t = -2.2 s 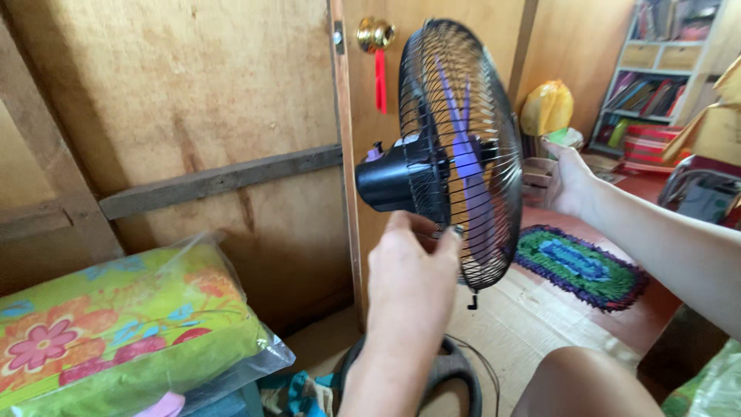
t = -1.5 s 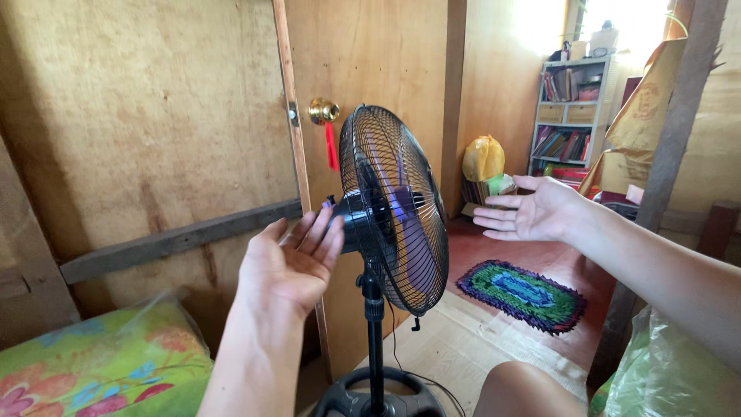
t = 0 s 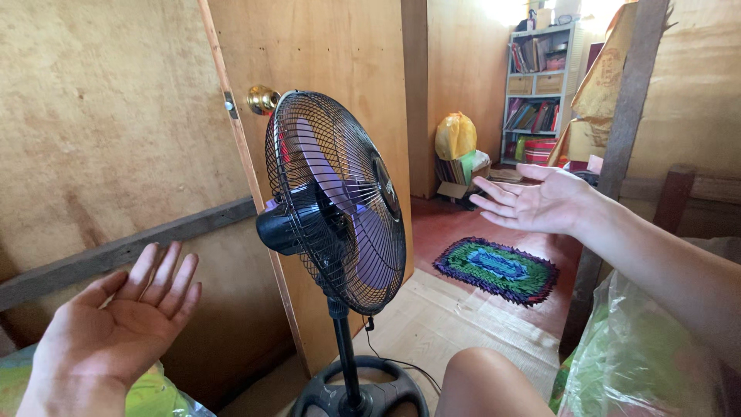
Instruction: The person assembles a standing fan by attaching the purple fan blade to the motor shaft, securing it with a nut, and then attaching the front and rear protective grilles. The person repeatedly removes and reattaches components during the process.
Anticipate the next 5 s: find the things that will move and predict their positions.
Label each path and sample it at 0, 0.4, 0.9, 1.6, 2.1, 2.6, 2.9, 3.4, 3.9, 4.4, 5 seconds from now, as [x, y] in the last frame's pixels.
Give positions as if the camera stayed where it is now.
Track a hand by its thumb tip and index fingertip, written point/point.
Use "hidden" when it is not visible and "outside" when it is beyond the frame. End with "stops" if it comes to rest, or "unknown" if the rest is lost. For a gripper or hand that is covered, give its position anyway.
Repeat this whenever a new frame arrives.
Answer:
black wire front fan grille: [361, 199] [361, 199] [361, 199] [354, 186] [355, 189] [360, 153] [187, 119] outside outside outside outside
left hand: [118, 280]/[158, 246] [171, 272]/[205, 246] [274, 236]/[291, 247] [307, 248]/[303, 249] [309, 242]/[311, 238] [254, 162]/[254, 159] outside outside outside outside outside
right hand: [516, 167]/[483, 177] [485, 164]/[454, 173] [458, 172]/[440, 184] [401, 198]/[386, 222] [399, 198]/[385, 206] [399, 124]/[392, 146] [377, 90]/[361, 116] [191, 172]/[176, 173] [132, 340]/[119, 339] outside [22, 331]/[24, 359]

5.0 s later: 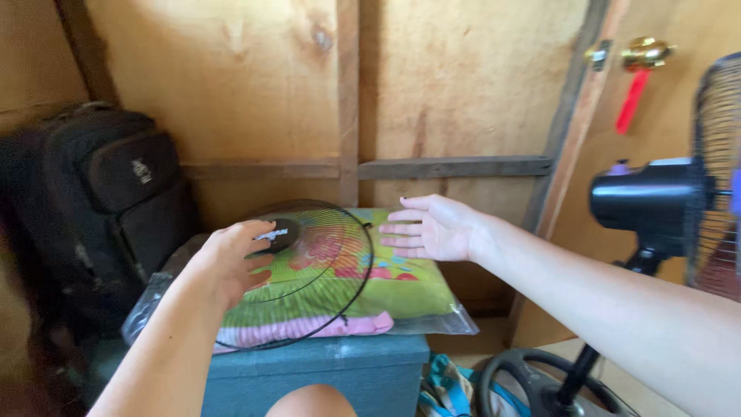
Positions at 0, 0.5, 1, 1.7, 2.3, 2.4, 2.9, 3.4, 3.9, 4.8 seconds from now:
left hand: [270, 226]/[268, 227] [458, 164]/[459, 166] outside outside/[736, 168] outside/[728, 162] [737, 198]/[721, 164] [726, 207]/[715, 168] [729, 208]/[718, 169] [724, 209]/[705, 157] outside
right hand: [402, 201]/[384, 219] [598, 135]/[552, 152] outside outside/[737, 210] outside/[740, 201] outside outside outside outside outside

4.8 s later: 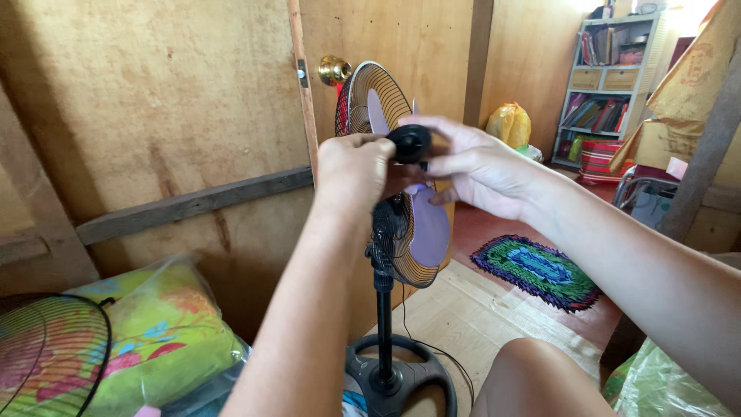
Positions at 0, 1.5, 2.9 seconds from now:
black blade nut cap: [409, 144] [212, 234] hidden
left hand: [388, 143]/[394, 137] [188, 244]/[205, 239] outside
right hand: [427, 164]/[405, 127] [237, 236]/[228, 227] [77, 290]/[75, 266]

